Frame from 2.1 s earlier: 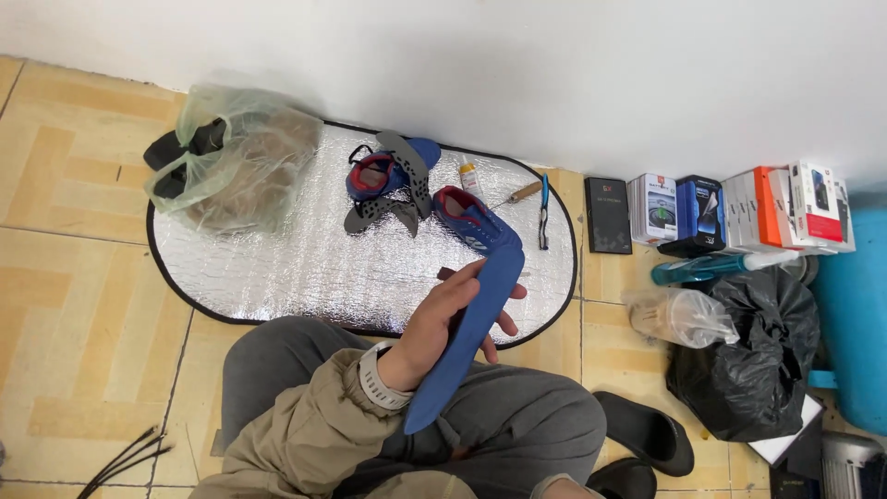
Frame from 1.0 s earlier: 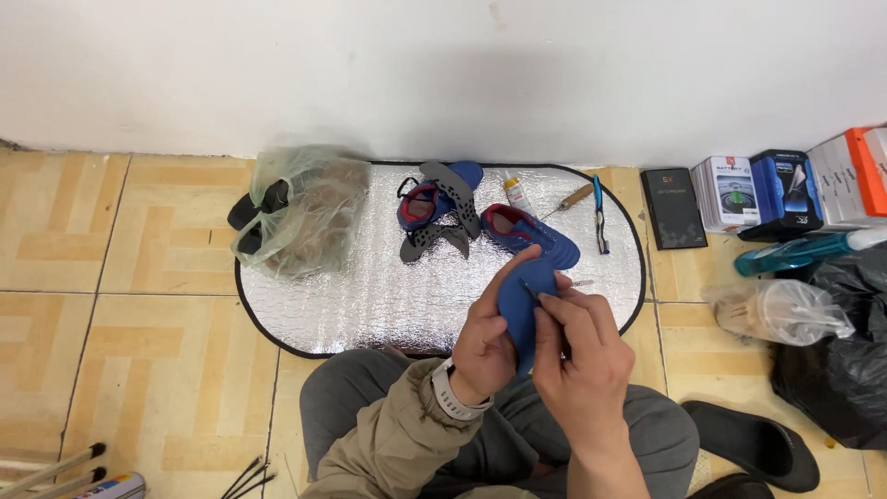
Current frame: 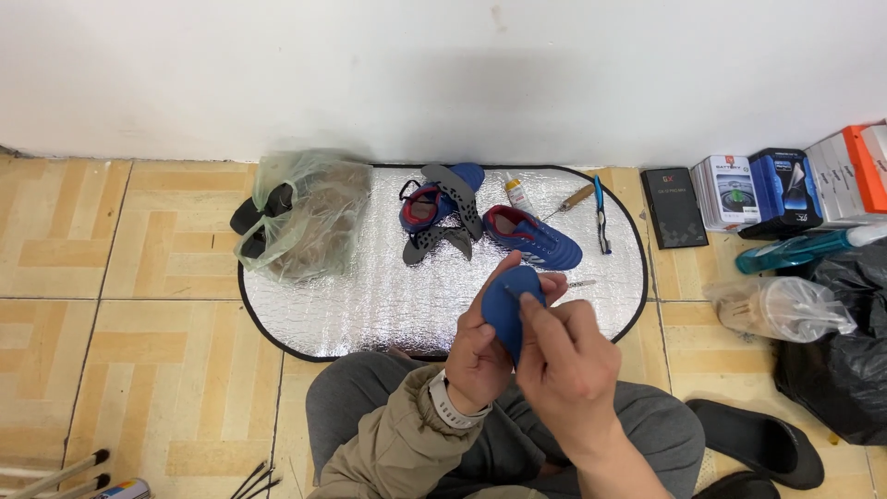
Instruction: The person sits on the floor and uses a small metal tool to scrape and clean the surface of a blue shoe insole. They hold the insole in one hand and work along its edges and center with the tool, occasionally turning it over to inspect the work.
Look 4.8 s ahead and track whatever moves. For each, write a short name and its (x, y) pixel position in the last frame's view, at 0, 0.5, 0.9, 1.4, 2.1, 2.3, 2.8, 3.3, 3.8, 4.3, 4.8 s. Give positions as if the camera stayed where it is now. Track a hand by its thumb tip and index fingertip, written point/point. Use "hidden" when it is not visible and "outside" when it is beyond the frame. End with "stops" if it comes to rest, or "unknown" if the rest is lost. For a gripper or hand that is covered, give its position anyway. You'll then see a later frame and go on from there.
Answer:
blue shoe insole: (504, 308) (501, 310) (502, 311) (503, 316) (515, 328) (509, 325) (505, 312) (503, 308) (507, 310) (521, 339) (516, 336)
small metal scraping tool with wooden handle: (518, 297) (509, 304) (508, 306) (505, 309) (537, 292) (528, 302) (503, 321) (502, 309) (507, 307) (547, 294) (532, 291)
left hand: (497, 332)/(520, 257) (491, 333)/(521, 258) (493, 333)/(522, 259) (493, 330)/(526, 259) (492, 336)/(525, 263) (487, 331)/(519, 257) (490, 326)/(519, 255) (493, 329)/(530, 259) (498, 326)/(531, 259) (499, 334)/(539, 270) (495, 330)/(535, 269)
right hand: (534, 319)/(525, 299) (528, 323)/(519, 303) (527, 326)/(516, 310) (528, 338)/(513, 311) (551, 317)/(545, 297) (545, 330)/(534, 305) (525, 345)/(510, 322) (543, 313)/(537, 295) (524, 334)/(515, 309) (562, 317)/(553, 297) (556, 321)/(543, 296)

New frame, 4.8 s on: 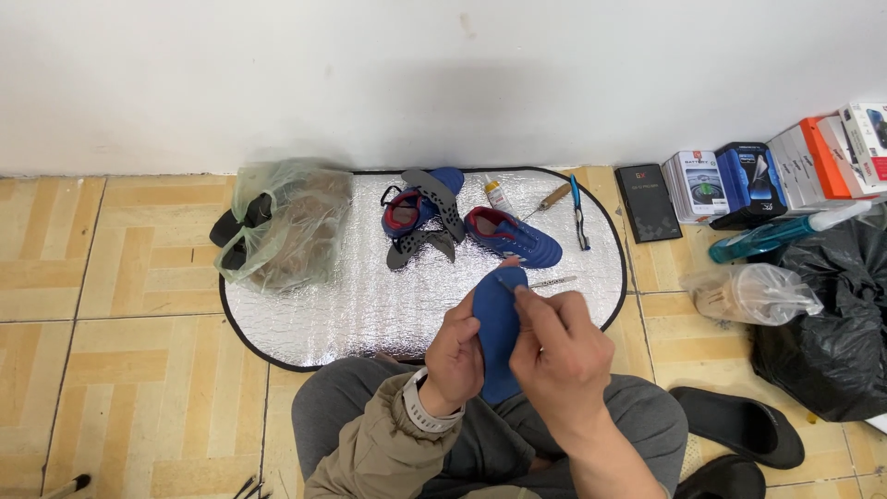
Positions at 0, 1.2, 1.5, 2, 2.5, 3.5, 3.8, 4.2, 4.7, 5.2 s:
blue shoe insole: (498, 333) (499, 332) (496, 329) (493, 326) (491, 324) (502, 301) (532, 287) (542, 244) (534, 248) (527, 247)
small metal scraping tool with wooden handle: (511, 288) (551, 289) (546, 303) (530, 318) (528, 324) (554, 316) (560, 260) (526, 273) (508, 281) (493, 297)
left hand: (477, 328)/(514, 267) (476, 322)/(511, 257) (473, 316)/(504, 254) (471, 317)/(502, 255) (492, 293)/(480, 256) (470, 282)/(489, 263) (498, 303)/(506, 270) (504, 313)/(503, 264) stops
right hand: (536, 316)/(521, 292) (558, 302)/(557, 290) (550, 315)/(551, 303) (534, 329)/(534, 318) (531, 334)/(531, 323) (550, 318)/(549, 320) (567, 261)/(561, 261) (550, 297)/(534, 274) (536, 308)/(516, 282) (520, 322)/(502, 300)

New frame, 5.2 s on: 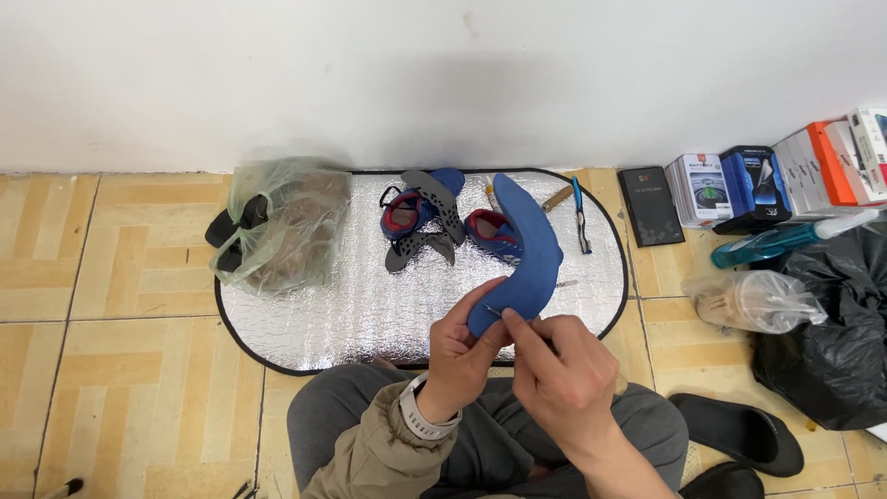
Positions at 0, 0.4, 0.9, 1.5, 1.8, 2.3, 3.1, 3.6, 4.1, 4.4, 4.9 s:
small metal scraping tool with wooden handle: (499, 313) (513, 302) (511, 299) (492, 314) (500, 309) (505, 303) (507, 304) (500, 309) (500, 311) (508, 306) (498, 312)
right hand: (526, 340)/(509, 317) (536, 330)/(522, 303) (536, 325)/(521, 301) (518, 335)/(501, 315) (524, 330)/(509, 309) (532, 329)/(514, 305) (534, 327)/(516, 303) (526, 333)/(512, 311) (528, 337)/(511, 313) (531, 330)/(517, 309) (526, 334)/(509, 313)

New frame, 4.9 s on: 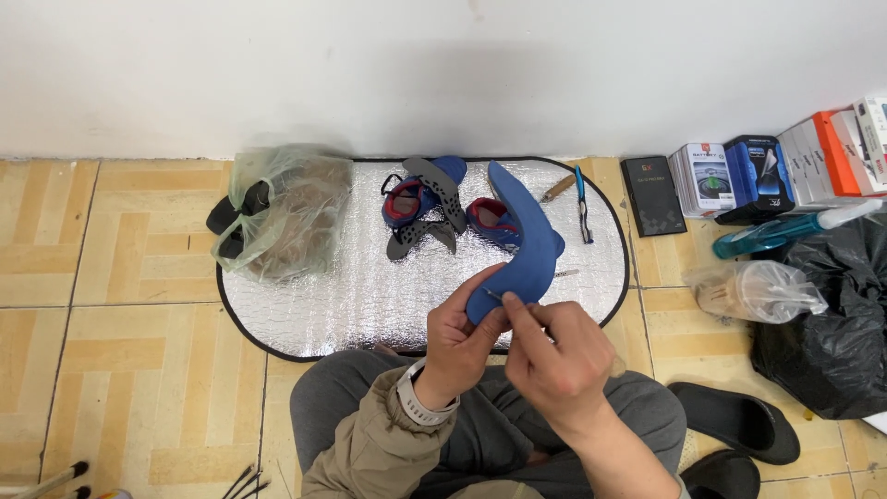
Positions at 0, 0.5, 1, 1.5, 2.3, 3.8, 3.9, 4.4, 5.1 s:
blue shoe insole: (535, 249) (532, 252) (537, 250) (500, 299) (477, 337) (480, 350) stops
small metal scraping tool with wooden handle: (499, 298) (491, 303) (511, 294) (591, 285) (529, 288) (508, 310) (524, 292) (530, 299) (497, 312)
left hand: (508, 313)/(506, 269) (505, 314)/(504, 269) (508, 316)/(504, 272) (462, 298)/(457, 271) (439, 282)/(492, 260) (440, 287)/(515, 257) (441, 287)/(511, 254) (455, 295)/(516, 258) (461, 307)/(515, 266)
right hand: (526, 320)/(509, 299) (518, 324)/(502, 303) (537, 316)/(521, 295) (594, 290)/(590, 282) (567, 299)/(538, 288) (551, 306)/(512, 313) (572, 296)/(528, 295) (553, 309)/(539, 297) (523, 326)/(506, 314)

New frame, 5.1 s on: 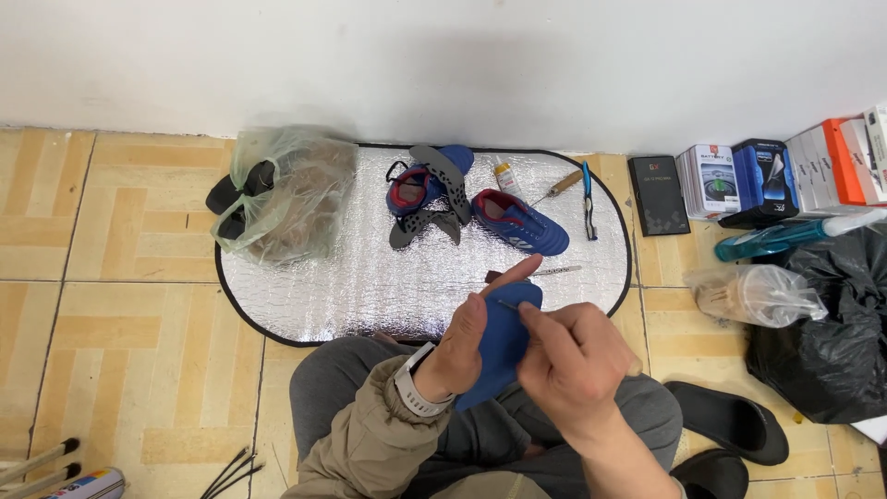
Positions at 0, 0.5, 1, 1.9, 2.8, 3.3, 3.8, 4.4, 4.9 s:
blue shoe insole: (500, 342) (505, 343) (506, 345) (507, 348) (517, 353) (549, 336) (548, 283) (542, 271) (540, 275)
small metal scraping tool with wooden handle: (514, 306) (537, 295) (531, 299) (527, 302) (534, 310) (576, 276) (562, 245) (556, 239) (550, 249)
left hand: (479, 300)/(533, 260) (477, 298)/(540, 260) (480, 298)/(536, 259) (481, 301)/(535, 262) (490, 309)/(545, 266) (519, 274)/(586, 235) (523, 240)/(575, 222) (519, 238)/(560, 223) (522, 246)/(558, 227)
right hand: (540, 322)/(524, 309) (561, 313)/(547, 295) (554, 317)/(541, 304) (550, 313)/(539, 306) (560, 328)/(547, 314) (609, 279)/(579, 283) (580, 261)/(573, 244) (574, 248)/(565, 237) (566, 253)/(558, 248)

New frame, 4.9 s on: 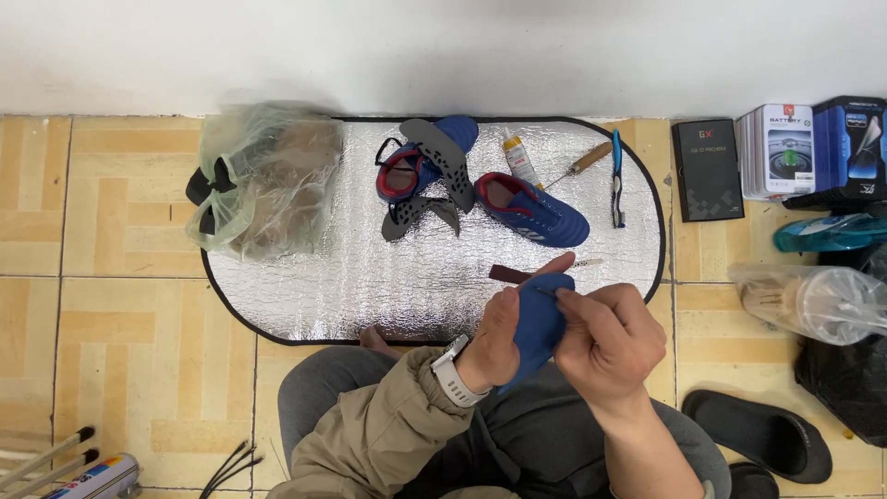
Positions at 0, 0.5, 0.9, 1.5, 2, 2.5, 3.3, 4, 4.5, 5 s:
blue shoe insole: (536, 327) (526, 336) (533, 328) (532, 327) (532, 339) (531, 340) (532, 350) (436, 291) (521, 347) (540, 340)
small metal scraping tool with wooden handle: (553, 292) (535, 301) (551, 296) (549, 298) (555, 305) (548, 310) (551, 314) (547, 324) (605, 311) (589, 295)
left hand: (513, 294)/(569, 258) (501, 294)/(562, 263) (509, 307)/(559, 264) (505, 310)/(554, 263) (500, 299)/(557, 254) (508, 283)/(578, 277) (513, 277)/(581, 340) (346, 278)/(400, 208) (554, 329)/(581, 294) (546, 366)/(567, 303)
right hand: (574, 298)/(563, 295) (560, 315)/(548, 304) (571, 302)/(563, 296) (567, 308)/(561, 303) (579, 295)/(563, 309) (593, 301)/(552, 313) (596, 304)/(556, 314) (548, 322)/(551, 327) (610, 307)/(616, 317) (621, 289)/(590, 295)

